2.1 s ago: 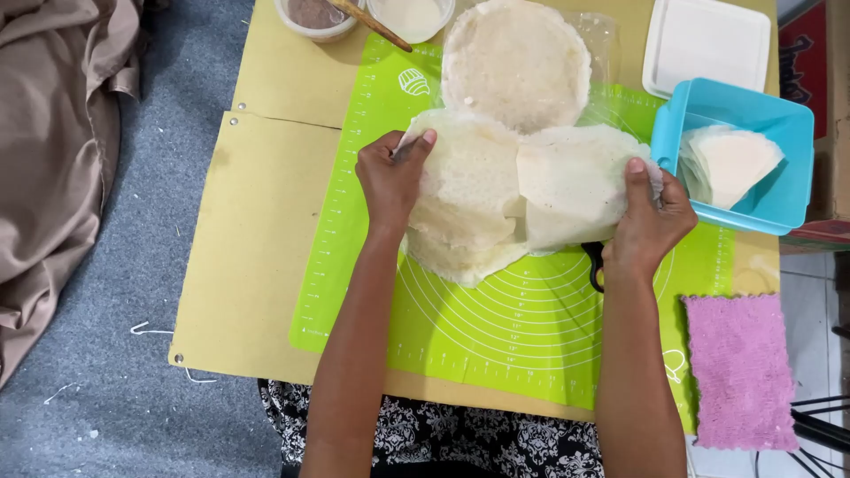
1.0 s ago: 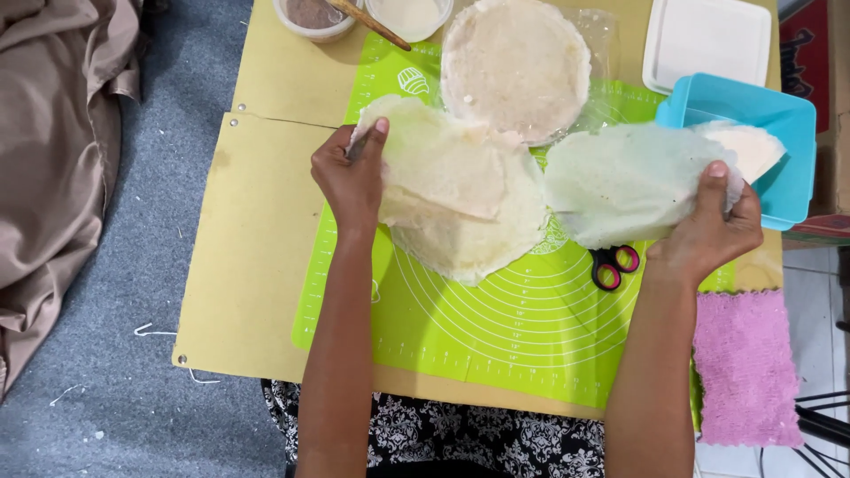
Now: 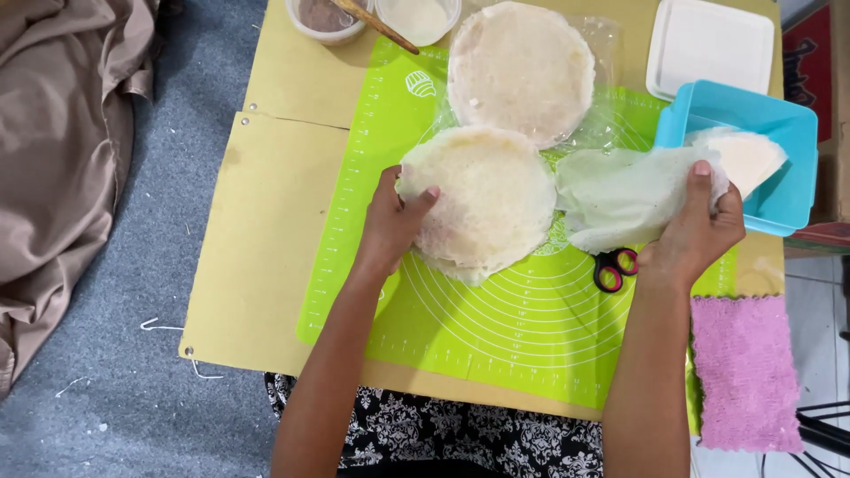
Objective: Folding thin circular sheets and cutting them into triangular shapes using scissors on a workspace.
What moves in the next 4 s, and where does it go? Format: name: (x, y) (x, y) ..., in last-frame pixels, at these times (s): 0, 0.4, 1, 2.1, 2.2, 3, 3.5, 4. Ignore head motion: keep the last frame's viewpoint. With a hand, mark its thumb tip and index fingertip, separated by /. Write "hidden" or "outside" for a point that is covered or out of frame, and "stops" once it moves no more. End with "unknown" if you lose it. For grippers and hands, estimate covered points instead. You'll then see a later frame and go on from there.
thin round pastry sheet: (632, 197) (620, 201) (559, 212) (536, 266) (538, 266) (553, 237) stops
thin round pastry sheet: (475, 198) (464, 185) stops
left hand: (434, 188)/(414, 170) (433, 194)/(407, 170) (547, 218)/(589, 170) (481, 265)/(504, 246) (481, 297)/(496, 288) (511, 224)/(511, 210) (512, 220)/(513, 201) (508, 216)/(510, 199)
right hand: (704, 166)/(700, 173) (669, 166)/(688, 164) (592, 214)/(627, 142) (555, 340)/(556, 297) (536, 358)/(536, 320) (593, 227)/(600, 213) (603, 224)/(612, 216) (595, 236)/(616, 219)

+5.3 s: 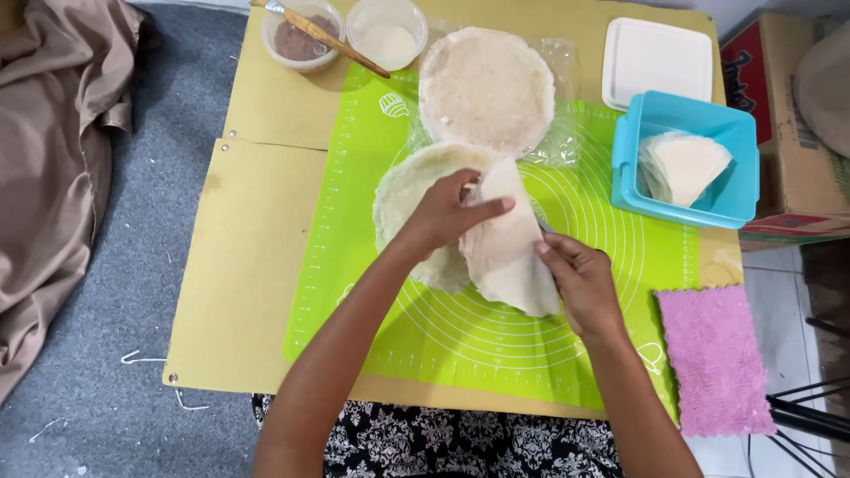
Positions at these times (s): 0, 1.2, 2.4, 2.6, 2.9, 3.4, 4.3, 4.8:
thin round pastry sheet: (509, 246) (507, 251) (514, 226) (495, 222) (503, 220) (487, 217) stops
black and pink scissors: (546, 230) (546, 230) (546, 230) (546, 230) (546, 230) (546, 230) (573, 239) (598, 284)
left hand: (510, 202)/(489, 181) (512, 194)/(501, 206) (523, 207)/(513, 190) (498, 175)/(491, 176) (501, 205)/(505, 163) (486, 223)/(467, 205) (518, 271)/(510, 281) (522, 274)/(524, 287)
right hand: (537, 246)/(534, 234) (533, 253)/(532, 247) (534, 216)/(526, 221) (521, 229)/(519, 236) (540, 225)/(531, 229) (519, 240)/(516, 235) (591, 276)/(590, 250) (604, 329)/(576, 311)

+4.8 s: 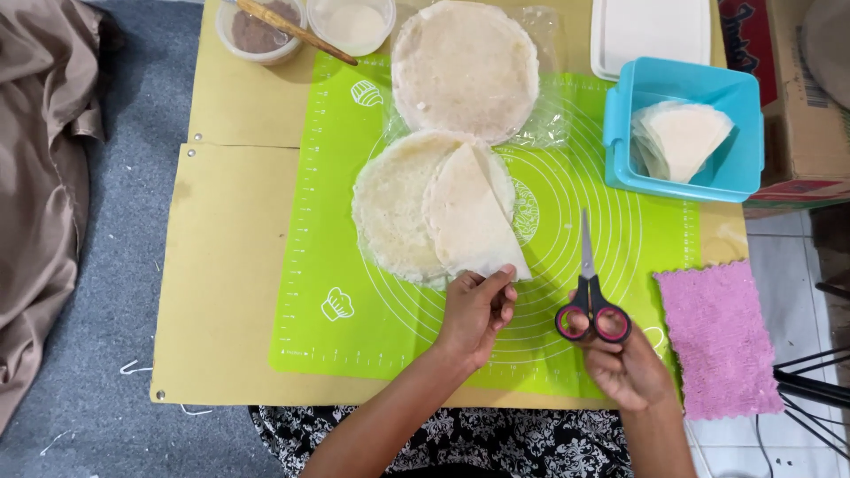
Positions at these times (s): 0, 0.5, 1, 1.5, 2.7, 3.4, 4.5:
black and pink scissors: (588, 285) (589, 271) (586, 329) (585, 351) (559, 324) (562, 328) (548, 314)
left hand: (512, 268)/(515, 283) (513, 266)/(515, 281) (518, 265)/(519, 282) (514, 268)/(521, 292) (522, 272)/(523, 296) stops
right hand: (601, 321)/(572, 302) (596, 278)/(560, 277) (622, 335)/(562, 352) (624, 362)/(566, 380) (599, 336)/(541, 345) (596, 329)/(541, 336) (598, 307)/(552, 331)

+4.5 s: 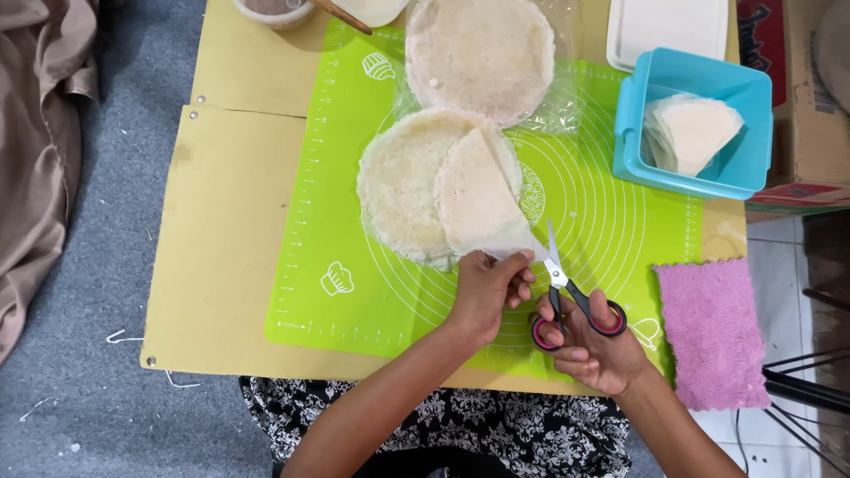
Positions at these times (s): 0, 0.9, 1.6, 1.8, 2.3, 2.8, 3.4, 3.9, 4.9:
black and pink scissors: (562, 284) (558, 287) (555, 279) (555, 281) (553, 280) (551, 277) (553, 268) (552, 260) (550, 253)
right hand: (599, 294)/(551, 316) (595, 299)/(552, 322) (597, 290)/(555, 312) (596, 292)/(552, 315) (600, 292)/(546, 314) (601, 275)/(533, 305) (599, 272)/(545, 298) (599, 260)/(543, 291) (600, 249)/(543, 286)

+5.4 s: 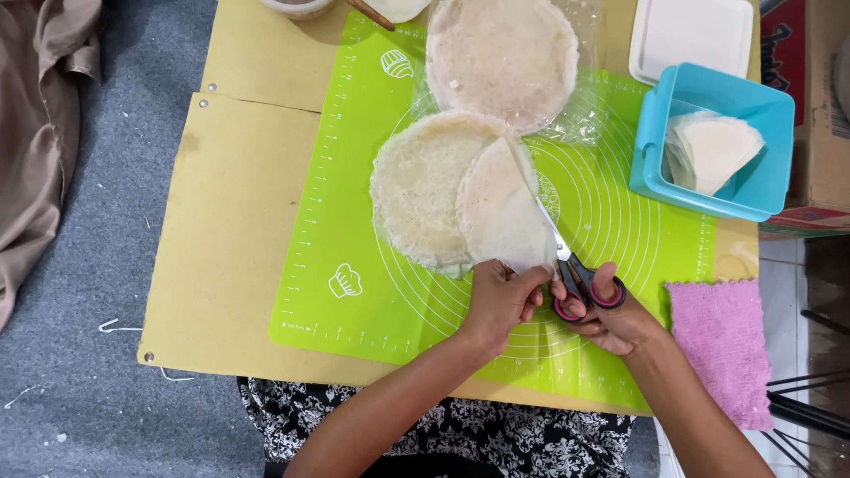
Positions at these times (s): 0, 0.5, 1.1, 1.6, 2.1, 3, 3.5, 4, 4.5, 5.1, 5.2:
thin round pastry sheet: (502, 211) (510, 211) (518, 211) (518, 202) (517, 203) (506, 192) (506, 196) (506, 197) (511, 200) stops
black and pink scissors: (567, 260) (567, 258) (572, 258) (580, 260) (584, 278) (561, 259) (557, 253) (557, 254) (557, 254) (552, 247) (550, 247)
left hand: (550, 270)/(544, 290) (498, 266)/(511, 293) (490, 188)/(482, 177) (520, 184)/(500, 147) (525, 208)/(519, 147) (533, 197)/(522, 155) (535, 204)/(528, 173) (531, 204)/(525, 178) (517, 175)/(517, 183) (519, 176)/(517, 189) (524, 176)/(521, 189)
right hand: (612, 261)/(557, 295) (608, 259)/(552, 291) (617, 260)/(558, 293) (631, 270)/(564, 301) (653, 309)/(564, 323) (597, 294)/(539, 301) (596, 283)/(534, 290) (604, 281)/(542, 297) (611, 282)/(537, 297) (604, 281)/(526, 289) (598, 281)/(523, 288)

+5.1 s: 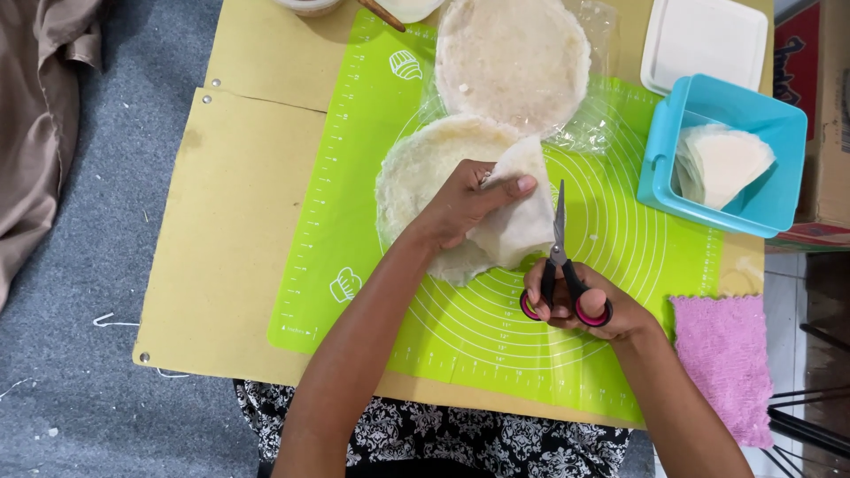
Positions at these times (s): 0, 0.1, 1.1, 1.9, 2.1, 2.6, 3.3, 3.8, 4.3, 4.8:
thin round pastry sheet: (518, 207) (519, 208) (526, 217) (524, 219) (523, 220) (524, 226) (525, 229) (518, 220) (516, 218) (551, 182)
black and pink scissors: (558, 259) (556, 259) (566, 250) (561, 244) (560, 244) (566, 258) (561, 244) (569, 239) (611, 252) (612, 305)
left hand: (527, 185)/(523, 198) (532, 185)/(528, 198) (532, 200)/(526, 211) (539, 205)/(535, 216) (538, 205)/(534, 215) (537, 212)/(530, 223) (534, 215)/(531, 226) (528, 203)/(523, 216) (527, 200)/(506, 216) (565, 192)/(569, 190)
right hand: (611, 297)/(529, 300) (605, 297)/(526, 299) (629, 283)/(543, 293) (617, 278)/(538, 288) (606, 278)/(535, 288) (621, 293)/(543, 306) (617, 280)/(547, 291) (581, 278)/(545, 270) (619, 298)/(631, 270) (572, 196)/(574, 183)

